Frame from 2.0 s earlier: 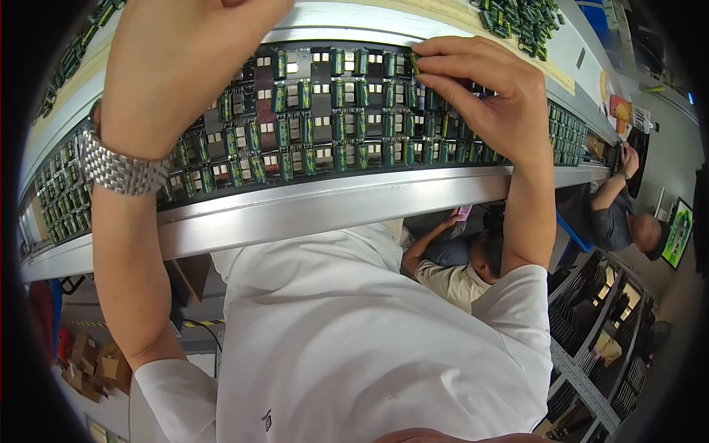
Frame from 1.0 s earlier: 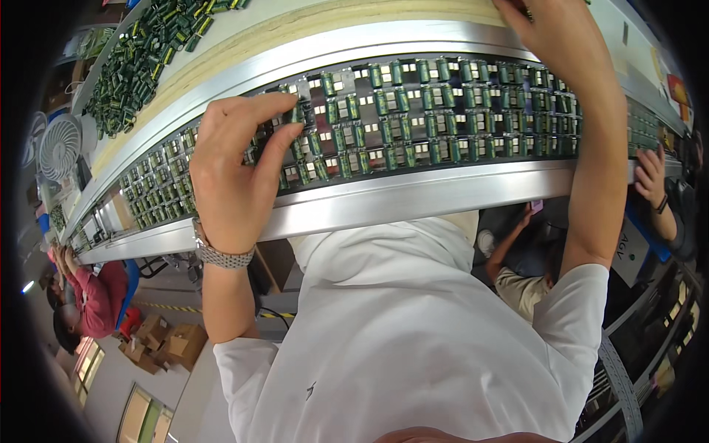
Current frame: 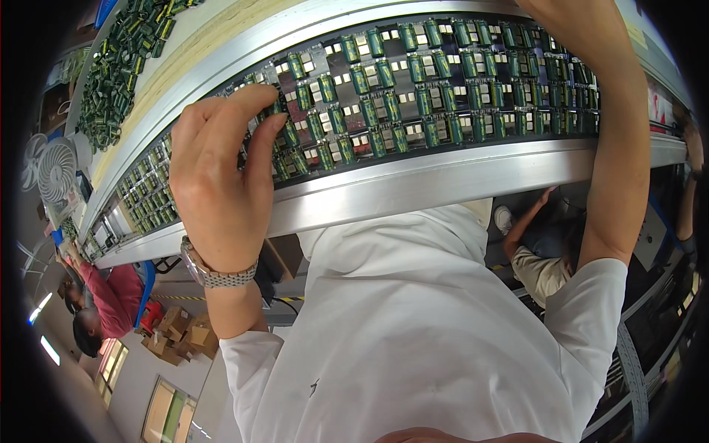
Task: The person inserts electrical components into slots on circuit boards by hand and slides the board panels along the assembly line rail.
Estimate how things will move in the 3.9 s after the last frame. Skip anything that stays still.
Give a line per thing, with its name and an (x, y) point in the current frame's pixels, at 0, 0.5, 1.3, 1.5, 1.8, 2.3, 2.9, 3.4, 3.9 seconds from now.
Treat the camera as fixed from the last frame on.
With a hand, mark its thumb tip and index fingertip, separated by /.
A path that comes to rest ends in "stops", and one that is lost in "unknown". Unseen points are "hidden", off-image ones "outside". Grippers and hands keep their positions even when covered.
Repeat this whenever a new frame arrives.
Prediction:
green cylindrical capacitor: hidden hidden hidden hidden hidden hidden outside (352, 44) (358, 42)
left hand: (270, 117)/(271, 93) (263, 118)/(264, 102) (259, 123)/(250, 105) (259, 120)/(254, 97) (257, 124)/(260, 102) (254, 124)/(246, 91) outside/(206, 4) (214, 19)/(216, 16) outside
right hand: outside outside (298, 81)/(293, 70) (289, 79)/(287, 69) (293, 68)/(295, 57) outside outside (376, 58)/(356, 44) (381, 53)/(362, 40)

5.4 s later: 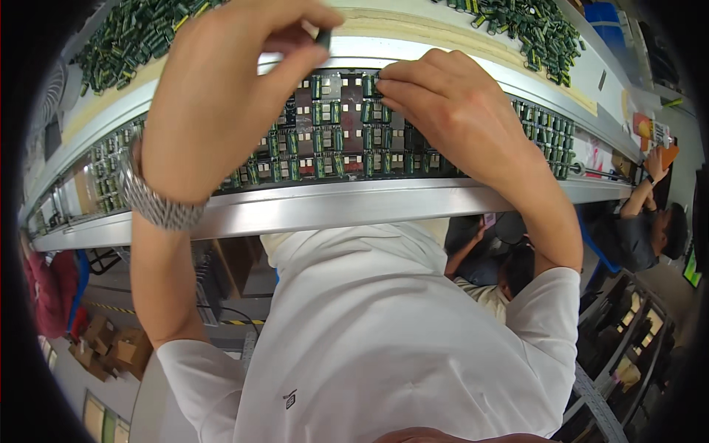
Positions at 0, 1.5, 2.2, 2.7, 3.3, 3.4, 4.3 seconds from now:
green cylindrical capacitor: (322, 39) (288, 112) (293, 113) hidden hidden hidden hidden
green cylindrical capacitor: hidden hidden hidden (432, 43) (474, 88) (483, 104) (491, 96)
black circuit board panel: (360, 126) (360, 126) (360, 126) (331, 123) (363, 107) (371, 103) (360, 125)
left hand: (312, 54)/(323, 23) (273, 119)/(285, 94) (274, 118)/(284, 103) (79, 202)/(74, 187) (121, 166)/(125, 173) (137, 166)/(142, 164) outside
right hand: (403, 109)/(390, 92) (449, 43)/(442, 29) (422, 55)/(422, 40) (449, 53)/(436, 36) (485, 102)/(467, 84) (493, 119)/(480, 104) (498, 105)/(497, 95)

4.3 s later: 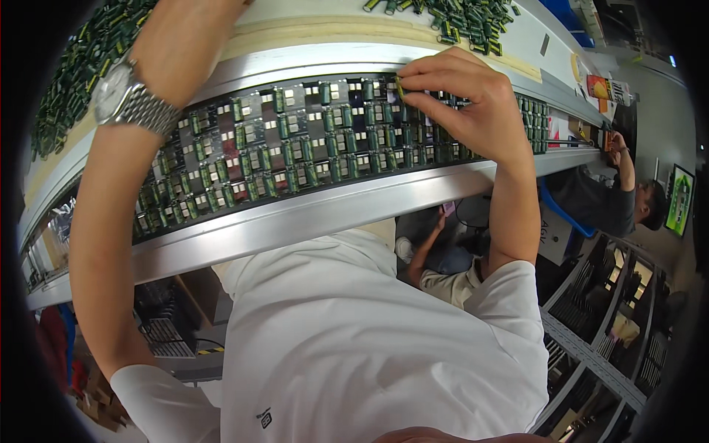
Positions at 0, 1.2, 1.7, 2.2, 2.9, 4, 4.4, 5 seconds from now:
green cylindrical capacitor: (400, 89) (367, 91) hidden hidden hidden hidden hidden hidden
green cylindrical capacitor: hidden hidden (229, 96) (261, 131) (264, 130) hidden hidden hidden
green cylindrical capacitor: hidden hidden hidden hidden hidden hidden (368, 40) (338, 98)
left hand: (235, 8)/(232, 12) (187, 76)/(202, 53) (223, 112)/(233, 81) (253, 145)/(252, 113) (253, 143)/(263, 116) (273, 151)/(280, 132) (269, 115)/(271, 94) (271, 27)/(280, 16)
right hand: (411, 97)/(406, 85) (385, 107)/(376, 92) (393, 57)/(390, 36) (402, 5)/outside (378, 33)/(365, 21) (354, 75)/(328, 60) (365, 50)/(355, 34) (351, 107)/(343, 95)

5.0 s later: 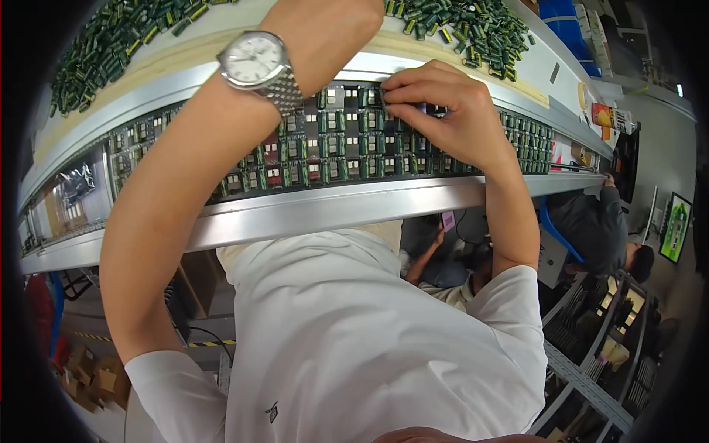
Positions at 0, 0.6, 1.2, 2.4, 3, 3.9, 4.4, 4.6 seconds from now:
green cylindrical capacitor: hidden hidden (297, 100) (285, 117) hidden hidden hidden hidden
left hand: (335, 28)/(344, 20) (314, 27)/(309, 18) (285, 113)/(298, 93) (274, 127)/(281, 107) (283, 134)/(291, 119) (291, 12)/(298, 9) outside outside
right hand: (396, 109)/(391, 98) (391, 110)/(389, 99) (414, 35)/(410, 26) (404, 46)/(401, 34) (402, 56)/(395, 44) (366, 99)/(364, 88) (370, 104)/(362, 92) (363, 106)/(352, 95)

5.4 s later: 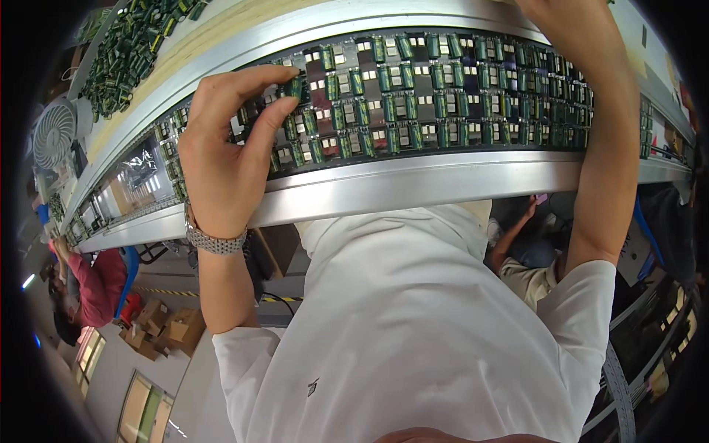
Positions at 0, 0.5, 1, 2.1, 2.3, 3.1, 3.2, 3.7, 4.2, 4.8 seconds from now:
green cylindrical capacitor: hidden hidden hidden hidden hidden hidden hidden hidden outside (258, 98)
left hand: (286, 103)/(286, 76) (282, 104)/(284, 75) (278, 100)/(276, 73) (287, 105)/(291, 77) (289, 102)/(301, 85) outside outside (247, 12)/(253, 3) outside (253, 114)/(251, 87)

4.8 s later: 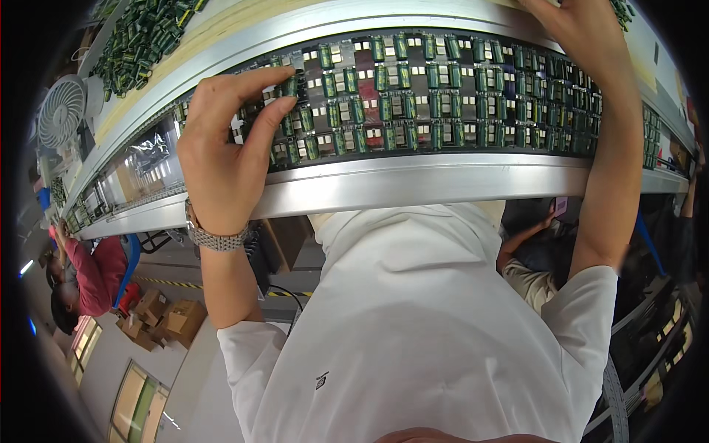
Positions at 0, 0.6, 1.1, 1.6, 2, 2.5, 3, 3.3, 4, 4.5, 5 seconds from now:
green cylindrical capacitor: hidden hidden hidden (453, 6) (356, 55) (370, 44) (365, 47) (348, 52) hidden hidden hidden
left hand: (283, 101)/(285, 73) (277, 105)/(278, 78) (277, 106)/(281, 80) (288, 104)/(294, 87) outside outside outside outside (242, 114)/(237, 91) (246, 114)/(249, 90) (252, 115)/(258, 93)
right hand: outside outside outside (462, 12)/outside (372, 62)/(368, 48) (383, 58)/(377, 39) (380, 59)/(371, 43) (374, 59)/(358, 41) outside outside outside

